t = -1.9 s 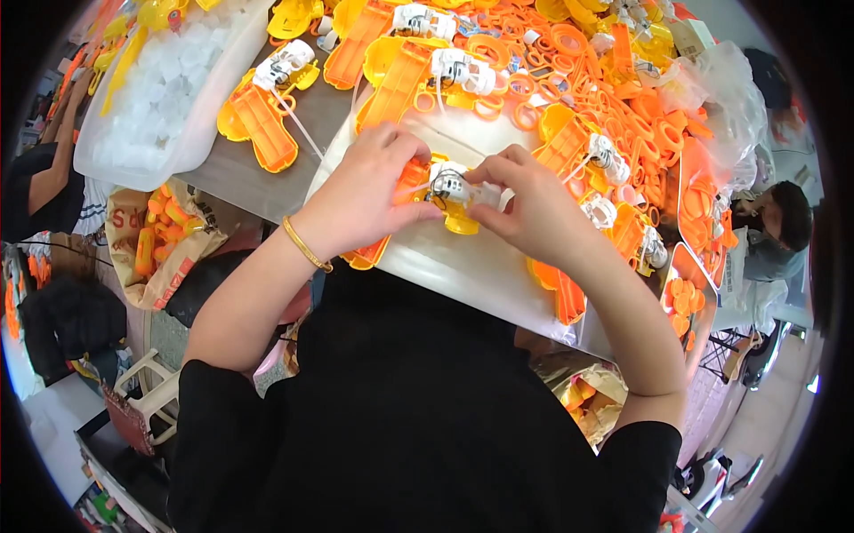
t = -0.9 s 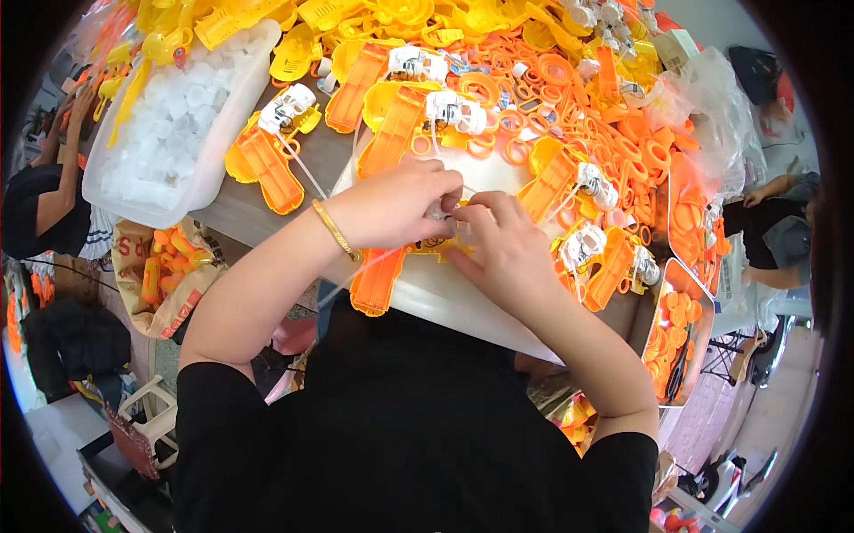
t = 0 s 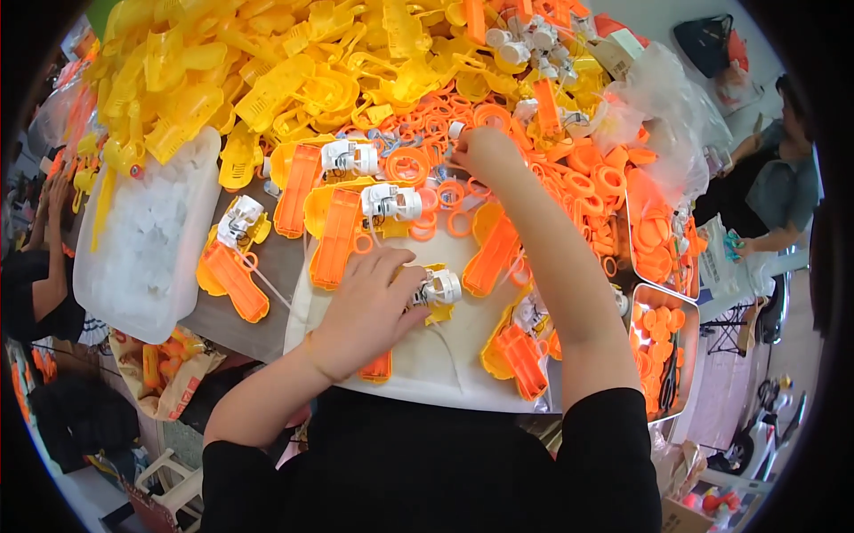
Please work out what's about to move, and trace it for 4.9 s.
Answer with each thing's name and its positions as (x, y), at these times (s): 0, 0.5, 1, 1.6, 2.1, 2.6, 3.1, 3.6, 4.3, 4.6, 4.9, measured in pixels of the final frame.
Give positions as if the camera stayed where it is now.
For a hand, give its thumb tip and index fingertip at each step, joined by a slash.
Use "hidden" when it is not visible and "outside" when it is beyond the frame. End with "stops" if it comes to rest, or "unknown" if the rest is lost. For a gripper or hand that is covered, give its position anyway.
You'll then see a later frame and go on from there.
yellow toy gun half with orange battery holder and white motor: (407, 300) (402, 305) (398, 307) (391, 312) (387, 307) (382, 306) (404, 292) (401, 273) (388, 279) stops
yellow toy gun half with orange battery holder and white motor: (498, 240) (498, 240) (498, 240) (498, 240) (498, 240) (498, 240) (508, 236) (515, 228) stops
yellow toy gun half with orange battery holder and white motor: (518, 340) (518, 340) (518, 340) (518, 340) (518, 340) (518, 340) (518, 340) (506, 334) (508, 303) (496, 304) (515, 296)
orange battery pack with rubber bands: hidden hidden hidden hidden hidden hidden hidden hidden (686, 268) (686, 268) (688, 247)
small orange trigger ring: hidden (480, 141) (480, 147) (400, 356) (390, 331) (390, 321) stops
left hand: (418, 302)/(421, 273) (395, 309)/(404, 282) (387, 310)/(398, 282) (387, 302)/(387, 277) (389, 304)/(383, 277) (391, 311)/(380, 278) (401, 331)/(411, 294) (410, 322)/(410, 277) (529, 356)/(566, 318) (509, 358)/(543, 326) (519, 348)/(542, 307)
right hand: (461, 155)/(467, 148) (478, 142)/(481, 137) (480, 151)/(480, 143) (418, 380)/(422, 372) (414, 347)/(409, 343) (431, 356)/(441, 342) (497, 269)/(504, 254) (468, 335)/(498, 274) (686, 344)/(690, 337) (688, 313)/(694, 311) (670, 258)/(676, 246)

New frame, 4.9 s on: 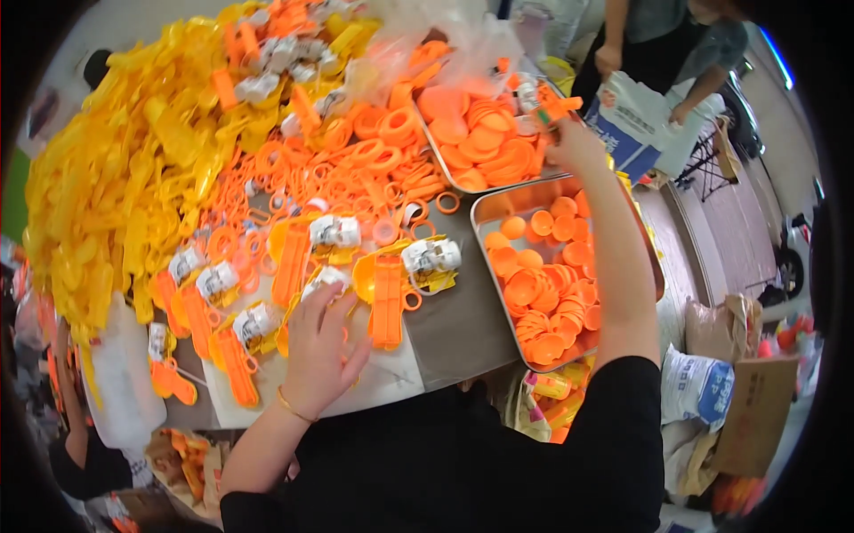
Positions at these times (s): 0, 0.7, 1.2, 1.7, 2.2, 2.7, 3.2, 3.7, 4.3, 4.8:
yellow toy gun half with orange battery holder and white motor: (400, 276) (407, 279) (406, 277) (406, 278) (402, 279) (398, 280) (400, 278) (411, 300) stops
orange battery pack with rubber bands: (547, 123) (401, 205) (402, 192) (395, 205) (392, 202) (378, 204) (391, 190) (308, 182) (305, 180) (294, 180)
left hand: (371, 343)/(360, 297) (418, 313)/(369, 242) (416, 317)/(374, 241) (412, 316)/(370, 242) (408, 317)/(367, 245) (405, 318)/(368, 245) (400, 315)/(359, 244) (318, 270)/(279, 237) (325, 279)/(290, 250) (316, 284)/(278, 252)
right hand: (551, 147)/(553, 130) (395, 219)/(392, 192) (395, 209)/(395, 182) (386, 221)/(383, 194) (382, 218)/(384, 193) (376, 226)/(377, 192) (377, 212)/(379, 191) (301, 199)/(308, 168) (296, 195)/(301, 164) (287, 199)/(302, 181)

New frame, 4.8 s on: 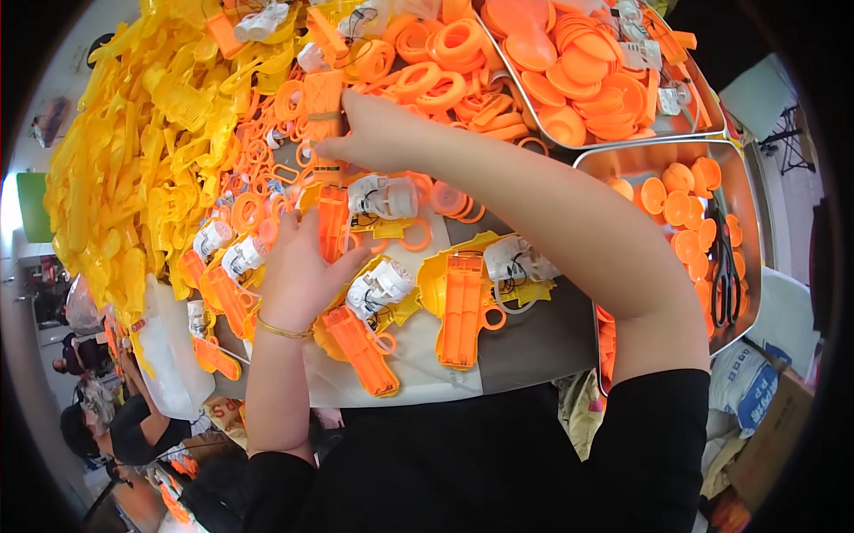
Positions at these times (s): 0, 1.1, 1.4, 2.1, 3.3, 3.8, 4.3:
yellow toy gun half with orange battery holder and white motor: (233, 273) (233, 273) (233, 273) (233, 273) (283, 318) stops
yellow toy gun half with orange battery holder and white motor: (350, 207) (365, 194) stops
orange battery pack with rubber bands: (324, 124) (328, 103) (320, 226) (310, 239) (236, 242) (245, 258) (235, 262)
left hand: (362, 253)/(315, 214) (385, 336)/(303, 274) (403, 336)/(308, 298) (398, 342)/(305, 301) (319, 335)/(248, 314) (319, 340)/(246, 319) (314, 341)/(243, 318)
right hand: (314, 155)/(336, 124) (313, 148)/(316, 106) (320, 262)/(310, 213) (311, 272)/(310, 236) (238, 271)/(239, 236) (249, 280)/(250, 249) (241, 286)/(245, 250)

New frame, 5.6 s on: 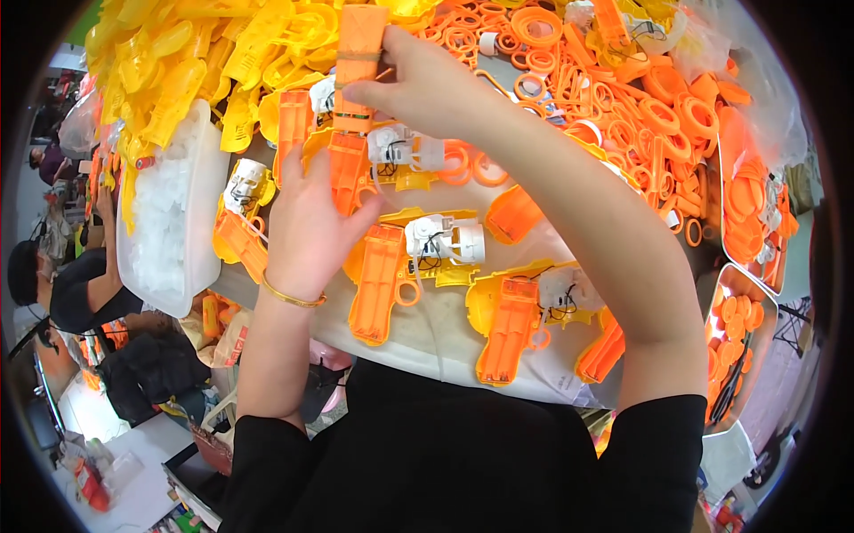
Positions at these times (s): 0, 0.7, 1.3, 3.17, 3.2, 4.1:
yellow toy gun half with orange battery holder and white motor: (363, 157) (359, 159) (360, 158) (379, 193) stops
orange battery pack with rubber bands: (358, 67) (347, 65) (351, 64) (300, 52) stops
yellow toy gun shell half: (274, 113) (274, 113) (274, 113) (346, 139) stops
left hand: (369, 197)/(329, 158) (367, 201)/(318, 152) (368, 200)/(320, 154) (335, 150)/(286, 109) stops
right hand: (346, 94)/(360, 58) (336, 90)/(359, 59) (336, 92)/(359, 61) (290, 73)/(312, 44) stops

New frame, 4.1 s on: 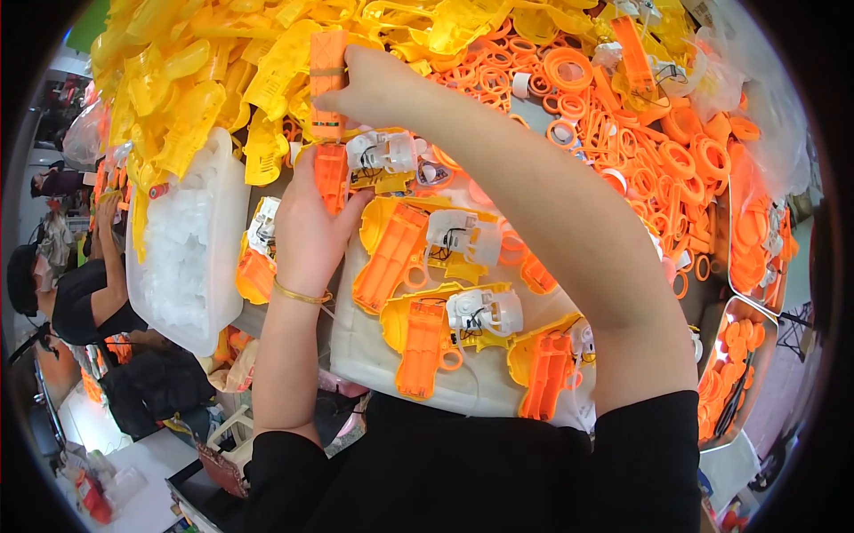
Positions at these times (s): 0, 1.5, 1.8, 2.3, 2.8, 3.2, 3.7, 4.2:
orange battery pack with rubber bands: (327, 83) (326, 82) (325, 88) (329, 85) (327, 86) (324, 88) (349, 64) (513, 104)
yellow toy gun shell half: (379, 181) (370, 183) (371, 183) (373, 182) (374, 180) (372, 182) (375, 179) (355, 191)
right hand: (312, 108)/(341, 81) (316, 97)/(322, 73) (316, 97)/(325, 78) (310, 114)/(342, 86) (319, 101)/(327, 79) (327, 102)/(338, 72) (355, 81)/(362, 48) (415, 165)/(396, 114)

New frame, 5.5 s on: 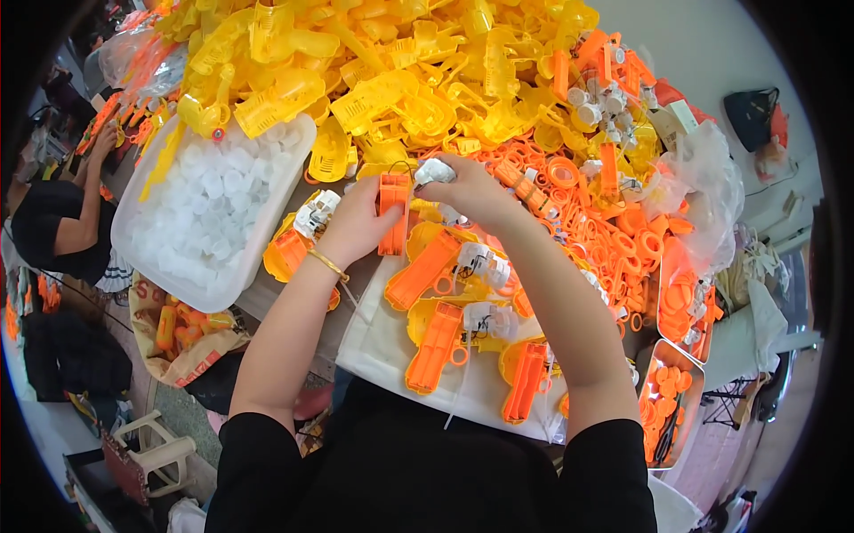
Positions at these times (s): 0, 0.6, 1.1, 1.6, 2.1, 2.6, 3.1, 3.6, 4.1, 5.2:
yellow toy gun half with orange battery holder and white motor: (443, 260) (443, 260) (443, 260) (443, 260) (437, 258) (467, 260) (474, 259) (478, 274) stops
orange battery holder wired to white motor: (407, 197) (491, 247) (733, 320) hidden hidden hidden hidden hidden hidden hidden
yellow toy gun shell half: (416, 211) (416, 211) (416, 211) (416, 211) (399, 193) (395, 205) (404, 207) stops
orange battery holder wired to white motor: (607, 171) (607, 171) (607, 171) (607, 171) (607, 171) (607, 171) (607, 171) (624, 170) (573, 198) (488, 190)
left hand: (397, 201)/(393, 178) (470, 304)/(478, 221) (526, 346)/(560, 306) (447, 275)/(462, 239) (378, 228)/(379, 195) (386, 251)/(381, 239) (460, 318)/(474, 264) (460, 321)/(475, 264) (529, 262)/(517, 223) (394, 153)/(411, 149)
right hand: (418, 193)/(418, 173) (487, 267)/(510, 197) (735, 312)/(752, 302) (729, 277)/(735, 264) (473, 285)/(452, 240) (488, 284)/(473, 244) (584, 215)/(583, 206) (629, 183)/(631, 178) (599, 198)/(603, 184) (507, 183)/(501, 176)

